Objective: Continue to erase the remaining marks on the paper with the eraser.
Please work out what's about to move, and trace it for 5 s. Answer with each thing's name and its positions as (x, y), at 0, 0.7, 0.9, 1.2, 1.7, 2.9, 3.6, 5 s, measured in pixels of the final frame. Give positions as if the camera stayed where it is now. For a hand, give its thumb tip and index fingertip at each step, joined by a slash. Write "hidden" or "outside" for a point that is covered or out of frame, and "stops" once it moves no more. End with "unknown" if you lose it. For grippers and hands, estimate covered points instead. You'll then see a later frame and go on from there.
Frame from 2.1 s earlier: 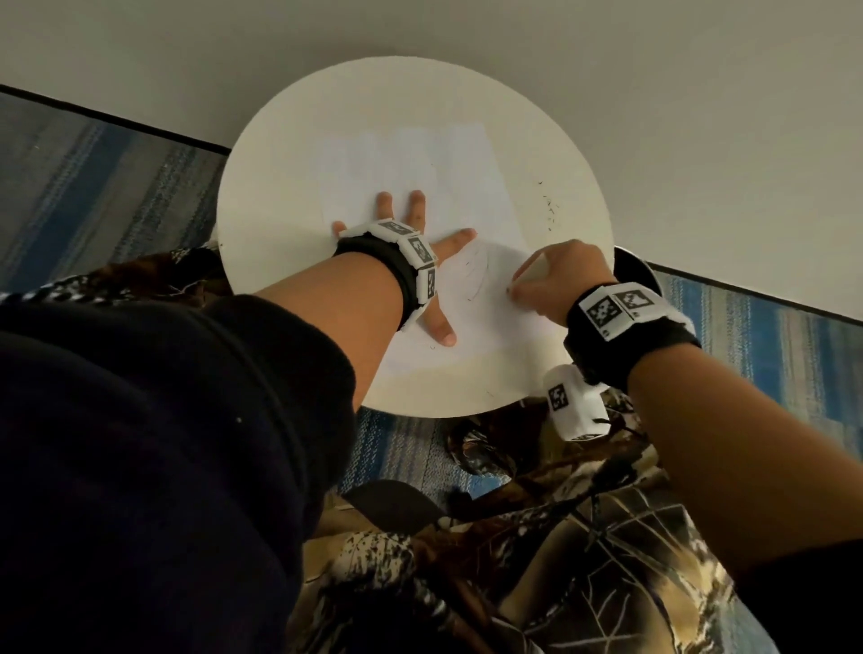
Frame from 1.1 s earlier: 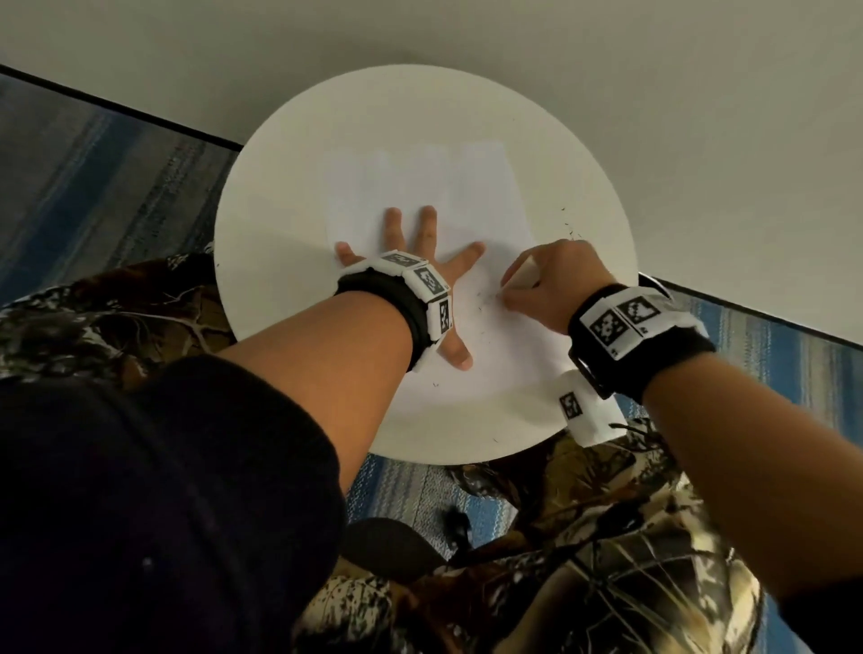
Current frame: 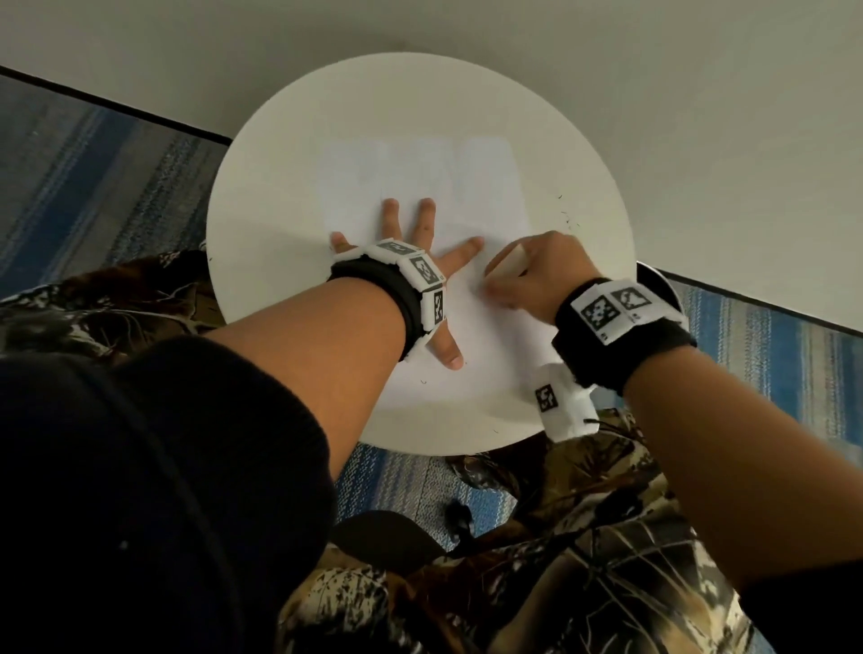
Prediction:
white eraser: (507, 266) (504, 255) (519, 238) (519, 231) (523, 223) (514, 291) (535, 272) (555, 294)
left hand: (465, 371)/(480, 237) (464, 370)/(481, 237) (463, 370)/(479, 238) (463, 371)/(477, 234) (462, 369)/(474, 227) (494, 361)/(490, 226) (497, 369)/(518, 256) (501, 367)/(522, 250)
right hand: (484, 285)/(486, 285) (495, 260)/(492, 272) (505, 247)/(504, 262) (501, 241)/(503, 255) (500, 245)/(505, 256) (493, 310)/(495, 305) (522, 280)/(524, 288) (541, 304)/(542, 303)

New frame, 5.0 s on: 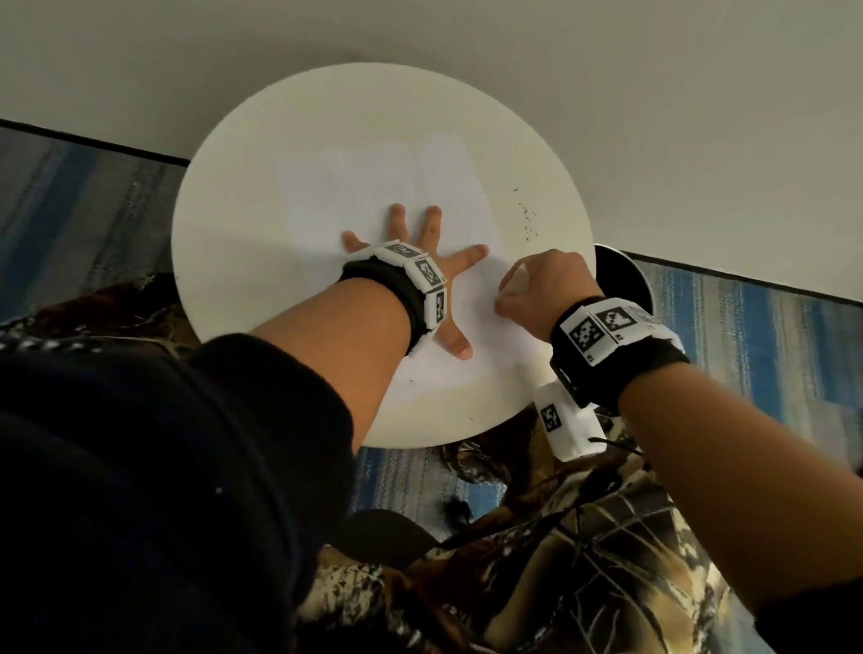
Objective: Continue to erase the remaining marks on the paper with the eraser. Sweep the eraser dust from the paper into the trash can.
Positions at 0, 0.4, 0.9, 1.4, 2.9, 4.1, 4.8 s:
white eraser: (514, 282) (512, 276) (405, 101) (414, 109) stops
left hand: (473, 357)/(484, 244) (400, 258)/(392, 178) (328, 239)/(313, 166) (336, 246)/(319, 167) (332, 245)/(321, 178) (319, 223)/(316, 181) (346, 266)/(315, 179)
right hand: (505, 293)/(508, 293) (500, 291)/(511, 300) (391, 87)/(412, 87) (386, 120)/(391, 116) (359, 236)/(315, 250) (399, 195)/(348, 209) (561, 233)/(509, 232)

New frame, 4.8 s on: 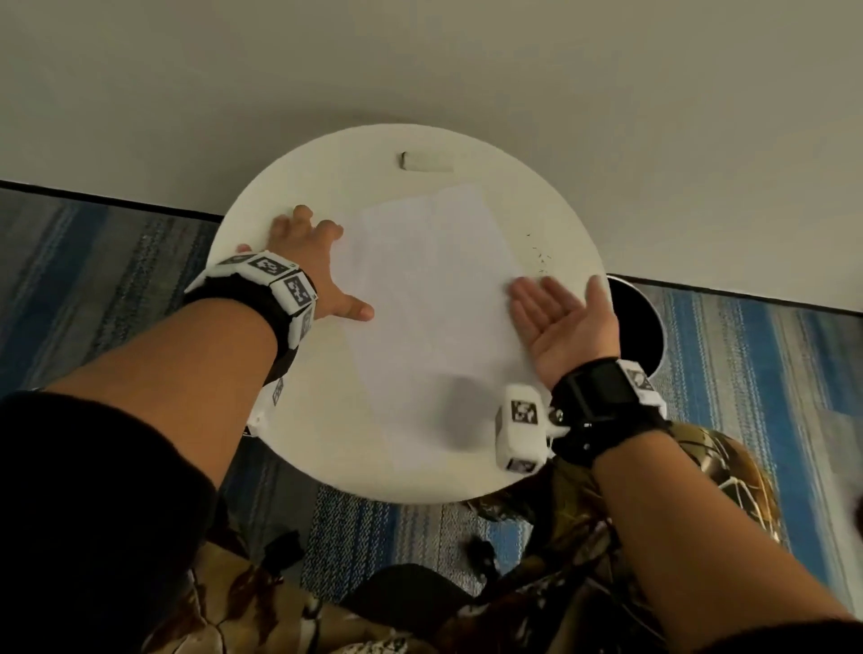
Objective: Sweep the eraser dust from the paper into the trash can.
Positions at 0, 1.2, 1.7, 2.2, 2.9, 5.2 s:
right hand: (579, 277)/(526, 276) (461, 341)/(397, 373) (436, 299)/(381, 323) (460, 325)/(407, 345) (546, 325)/(488, 336) unknown

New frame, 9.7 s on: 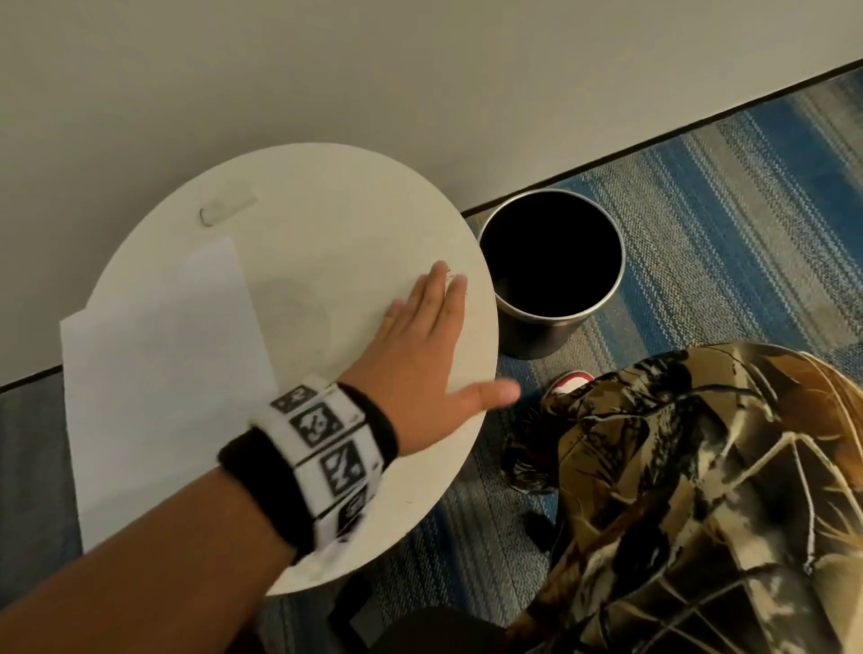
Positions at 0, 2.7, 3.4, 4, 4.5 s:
black trash can with silver rim: (550, 264) hidden (548, 291) (546, 285) (544, 277)

